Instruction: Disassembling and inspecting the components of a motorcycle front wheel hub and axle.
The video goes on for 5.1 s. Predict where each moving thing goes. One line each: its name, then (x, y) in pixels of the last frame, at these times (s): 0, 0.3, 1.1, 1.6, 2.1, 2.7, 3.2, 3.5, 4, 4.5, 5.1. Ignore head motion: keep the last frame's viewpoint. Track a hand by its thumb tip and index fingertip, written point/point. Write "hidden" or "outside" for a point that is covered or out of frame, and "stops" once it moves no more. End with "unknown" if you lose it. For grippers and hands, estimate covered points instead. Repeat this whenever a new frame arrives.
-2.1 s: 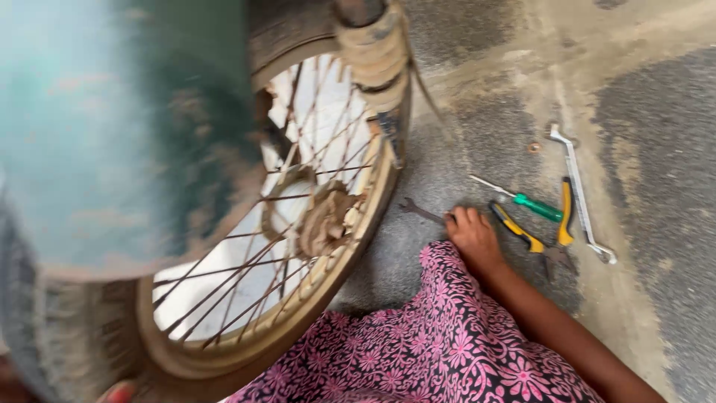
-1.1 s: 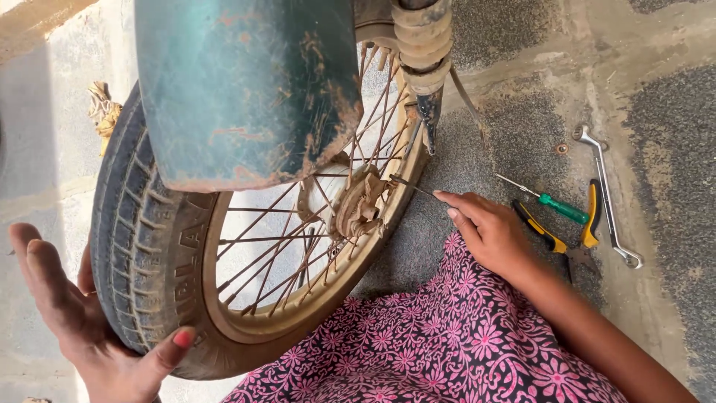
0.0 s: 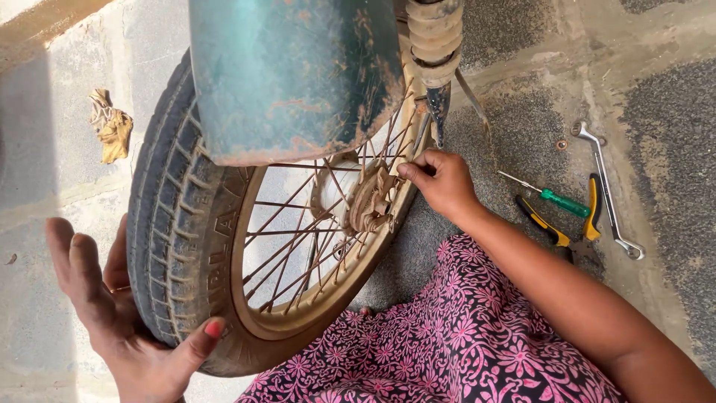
spoked motorcycle wheel: (331, 195) (334, 198) (339, 201) (330, 210) (326, 209) (326, 208) (324, 206) (322, 210) (297, 214) (272, 229) (259, 244)
round drum brake plate: (371, 199) (374, 201) (379, 196) (381, 190) (384, 186) (385, 184) (388, 182) (389, 183) (388, 181) (393, 173) (401, 165)
left hand: (225, 323)/(81, 245) (228, 325)/(85, 245) (240, 330)/(94, 250) (242, 327)/(104, 251) (245, 325)/(111, 248) (252, 324)/(119, 250) (264, 322)/(135, 242) (264, 326)/(134, 245) (273, 316)/(149, 238) (302, 312)/(178, 244) (310, 311)/(182, 246)
right hand: (401, 169)/(417, 177) (403, 169)/(417, 174) (406, 199)/(403, 196) (393, 230)/(407, 215) (400, 224)/(411, 208) (404, 218)/(413, 208) (403, 217)/(411, 201) (407, 215)/(410, 207) (401, 211)/(407, 202) (397, 204)/(411, 203) (396, 203)/(401, 192)

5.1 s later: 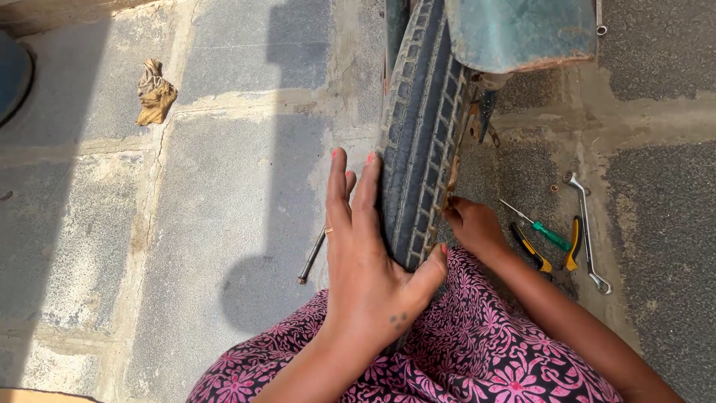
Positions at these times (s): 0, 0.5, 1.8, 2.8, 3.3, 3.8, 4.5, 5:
spoked motorcycle wheel: (423, 174) (420, 174) (427, 167) (427, 168) (418, 166) (422, 169) (480, 160) (448, 161)
round drum brake plate: (454, 179) (455, 179) (450, 182) (454, 185) (472, 193) (483, 197) (477, 202) (474, 206)
left hand: (435, 248)/(363, 157) (439, 244)/(362, 156) (444, 245)/(374, 153) (443, 247)/(373, 157) (440, 247)/(367, 156) (436, 248)/(364, 154) (410, 232)/(335, 126) (344, 213)/(282, 111)
right hand: (441, 211)/(445, 204) (444, 214)/(449, 212) (442, 214)/(451, 212) (448, 217)/(459, 219) (477, 219)/(475, 221) (479, 221)/(476, 225) (477, 228)/(477, 231) (479, 235)/(481, 233)

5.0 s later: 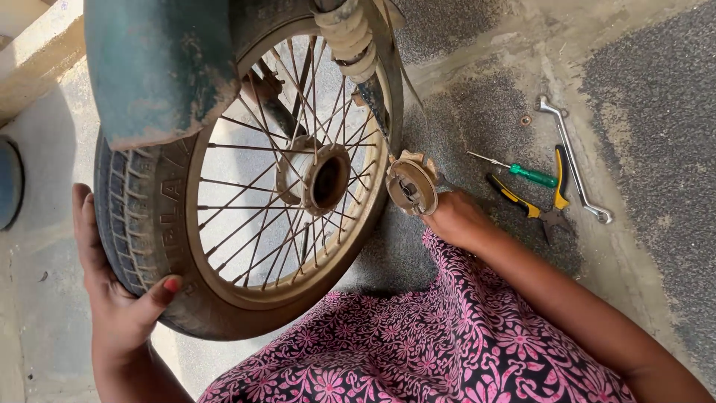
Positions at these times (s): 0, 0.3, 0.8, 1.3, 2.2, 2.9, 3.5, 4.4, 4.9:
spoked motorcycle wheel: (308, 177) (309, 173) (305, 172) (302, 172) (299, 163) (304, 154) (298, 157) (174, 283) (256, 265)
round drum brake plate: (412, 185) (412, 185) (404, 198) (417, 188) (428, 153) (433, 133) (260, 144) stops
left hand: (174, 283)/(90, 202) (169, 266)/(77, 189) (150, 247)/(86, 189) (149, 244)/(85, 191) (157, 230)/(95, 183) (168, 216)/(106, 169) (163, 231)/(106, 188) (236, 320)/(117, 267) (320, 364)/(209, 282)
right hand: (422, 214)/(426, 211) (424, 213)/(428, 212) (421, 219)/(428, 220) (435, 209)/(437, 210) (475, 148)/(464, 135) (475, 124)/(464, 111) (465, 121)/(470, 94) (294, 245)/(301, 219) (340, 240)/(378, 222)

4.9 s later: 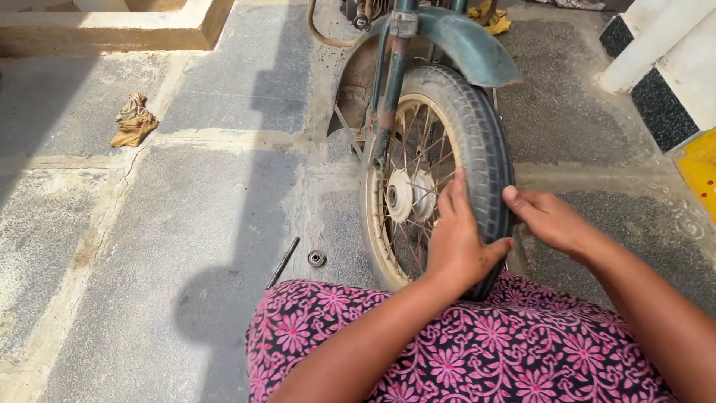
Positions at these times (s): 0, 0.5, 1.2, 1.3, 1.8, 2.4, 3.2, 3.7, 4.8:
spoked motorcycle wheel: (425, 190) (434, 199) (461, 202) (462, 204) (464, 206) (492, 196) (518, 173) (521, 174) (519, 197)
left hand: (512, 243)/(450, 168) (509, 260)/(476, 200) (472, 228)/(455, 195) (444, 206)/(429, 183) (429, 178)/(408, 168) (418, 229)/(435, 217) (410, 171)/(375, 151) (417, 166)/(391, 142) (403, 212)/(372, 189)
right hand: (510, 192)/(501, 205) (547, 211)/(560, 200) (581, 253)/(610, 232) (580, 253)/(614, 233) (586, 240)/(594, 222) (625, 132)/(631, 122) (574, 97)/(604, 71) (591, 113)/(624, 85) (611, 151)/(663, 124)

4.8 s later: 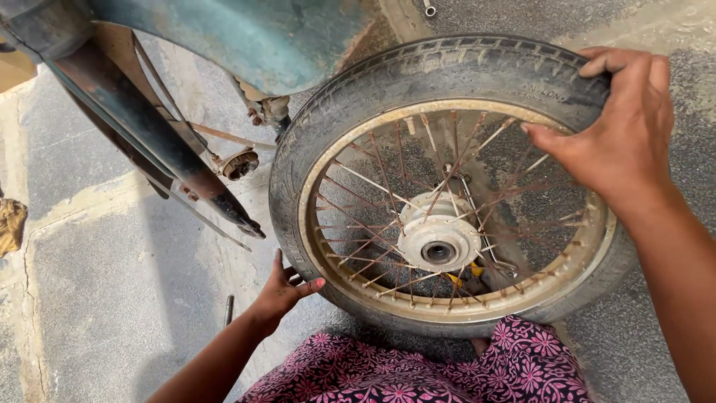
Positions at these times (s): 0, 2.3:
spoked motorcycle wheel: (440, 227) (697, 236)
left hand: (321, 282)/(283, 254) (548, 158)/(542, 86)
right hand: (535, 130)/(599, 76) outside

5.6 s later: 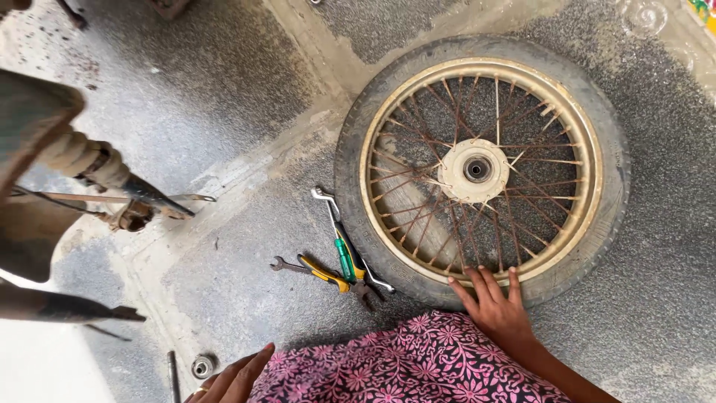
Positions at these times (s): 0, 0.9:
left hand: (273, 393)/(271, 340) (282, 376)/(273, 331)
right hand: (477, 295)/(455, 274) (464, 263)/(457, 237)

